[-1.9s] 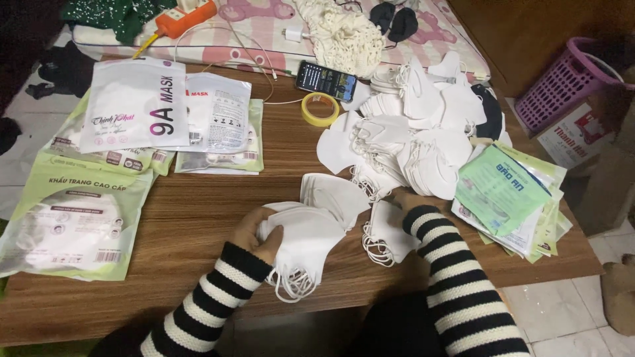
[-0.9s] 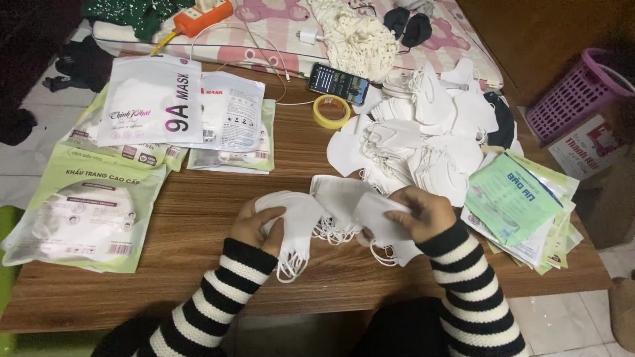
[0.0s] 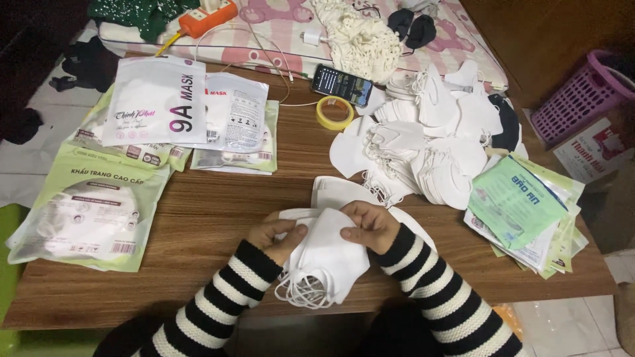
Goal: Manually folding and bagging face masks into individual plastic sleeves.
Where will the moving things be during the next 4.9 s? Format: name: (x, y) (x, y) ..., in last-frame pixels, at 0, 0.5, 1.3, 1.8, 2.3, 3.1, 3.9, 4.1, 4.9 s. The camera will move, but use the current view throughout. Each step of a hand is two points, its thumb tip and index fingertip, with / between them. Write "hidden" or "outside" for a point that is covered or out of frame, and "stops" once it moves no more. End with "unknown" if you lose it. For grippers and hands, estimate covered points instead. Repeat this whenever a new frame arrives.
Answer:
stack of white face masks: (310, 248) (305, 244) (317, 257) (311, 314) (322, 282) (334, 234) (327, 231) stops
small bunch of white face masks: (409, 226) (409, 226) (409, 226) (409, 226) (409, 226) (409, 226) (408, 221) (407, 239) (363, 266)
bundle of folded white face masks: hidden hidden hidden hidden hidden hidden (302, 243) (295, 243) (344, 269)
left hand: (306, 221)/(305, 222) (298, 224)/(299, 226) (303, 244)/(301, 238) (313, 292)/(299, 293) (307, 257)/(308, 256) (309, 219)/(306, 215) (280, 241)/(279, 234) (282, 248)/(282, 235) (329, 249)/(334, 239)
right hand: (343, 232)/(338, 219) (363, 221)/(363, 211) (361, 204)/(361, 198) (336, 210)/(340, 192) (336, 216)/(337, 180) (402, 230)/(403, 215) (417, 212)/(417, 202) (419, 225)/(413, 209) (359, 248)/(357, 240)

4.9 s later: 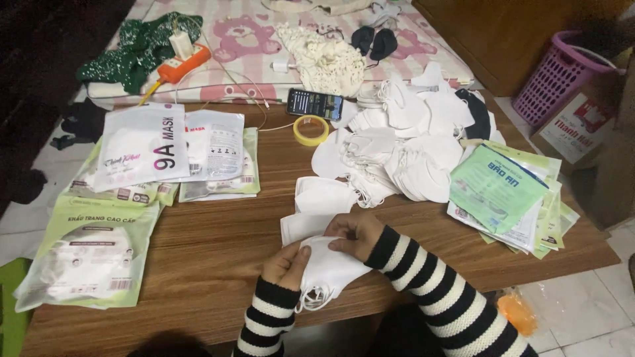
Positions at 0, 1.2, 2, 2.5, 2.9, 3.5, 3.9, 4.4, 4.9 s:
stack of white face masks: (301, 228) (301, 228) (359, 229) (354, 225) stops
bundle of folded white face masks: (322, 270) (204, 238) (255, 224) (261, 226) (281, 235) (302, 246) (293, 237) (291, 235) (287, 236)
left hand: (306, 253)/(312, 243) (209, 230)/(200, 212) (231, 238)/(225, 226) (247, 235)/(242, 223) (267, 236)/(266, 226) (293, 245)/(294, 234) (281, 238)/(279, 234) (270, 235)/(270, 233) (275, 238)/(272, 235)
right hand: (333, 247)/(331, 241) (318, 218)/(320, 200) (378, 224)/(374, 209) (396, 197)/(398, 189) (390, 210)/(387, 202) (337, 232)/(334, 225) (371, 206)/(369, 200) (380, 216)/(378, 206) (365, 213)/(365, 211)

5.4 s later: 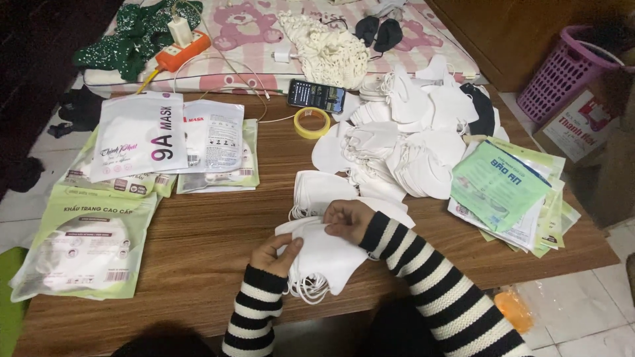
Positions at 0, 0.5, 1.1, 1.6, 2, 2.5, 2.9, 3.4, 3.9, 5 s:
bundle of folded white face masks: (313, 256) (294, 234) (289, 234) (300, 242) (297, 235) (306, 237) (292, 229) (296, 234) (290, 236) (315, 256)
left hand: (300, 245)/(298, 240) (277, 235)/(274, 233) (274, 234)/(271, 231) (284, 232)/(286, 230) (279, 231)/(281, 230) (286, 228)/(284, 228) (264, 226)/(267, 227) (275, 234)/(276, 223) (282, 235)/(285, 230) (298, 240)/(298, 239)
right hand: (329, 232)/(328, 227) (364, 204)/(362, 196) (362, 183)/(356, 172) (325, 224)/(332, 185) (342, 200)/(345, 195) (330, 213)/(330, 208) (375, 219)/(376, 197) (381, 201)/(384, 195) (351, 219)/(343, 205) (323, 236)/(324, 229)

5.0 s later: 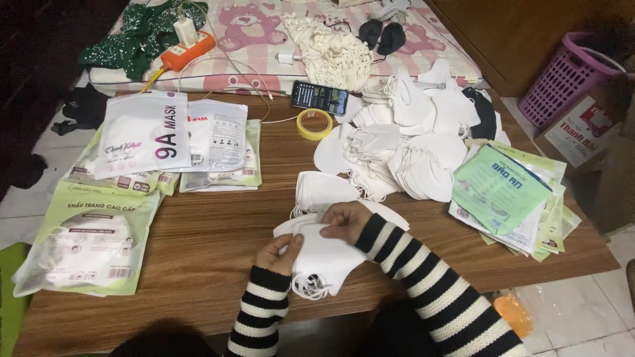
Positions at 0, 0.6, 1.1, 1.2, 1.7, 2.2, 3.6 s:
bundle of folded white face masks: (316, 256) (308, 249) (300, 251) (298, 250) (294, 246) (298, 254) (294, 247)
folded white face mask: hidden hidden hidden hidden (354, 194) (320, 244) (260, 225)
left hand: (299, 240)/(299, 239) (291, 240)/(290, 240) (275, 239)/(277, 246) (276, 239)/(275, 242) (270, 230)/(274, 230) (283, 231)/(286, 225) (240, 225)/(248, 215)
right hand: (324, 236)/(325, 229) (379, 228)/(380, 202) (389, 209)/(384, 200) (389, 206)/(384, 199) (374, 188)/(375, 175) (331, 223)/(324, 210) (334, 206)/(342, 186)

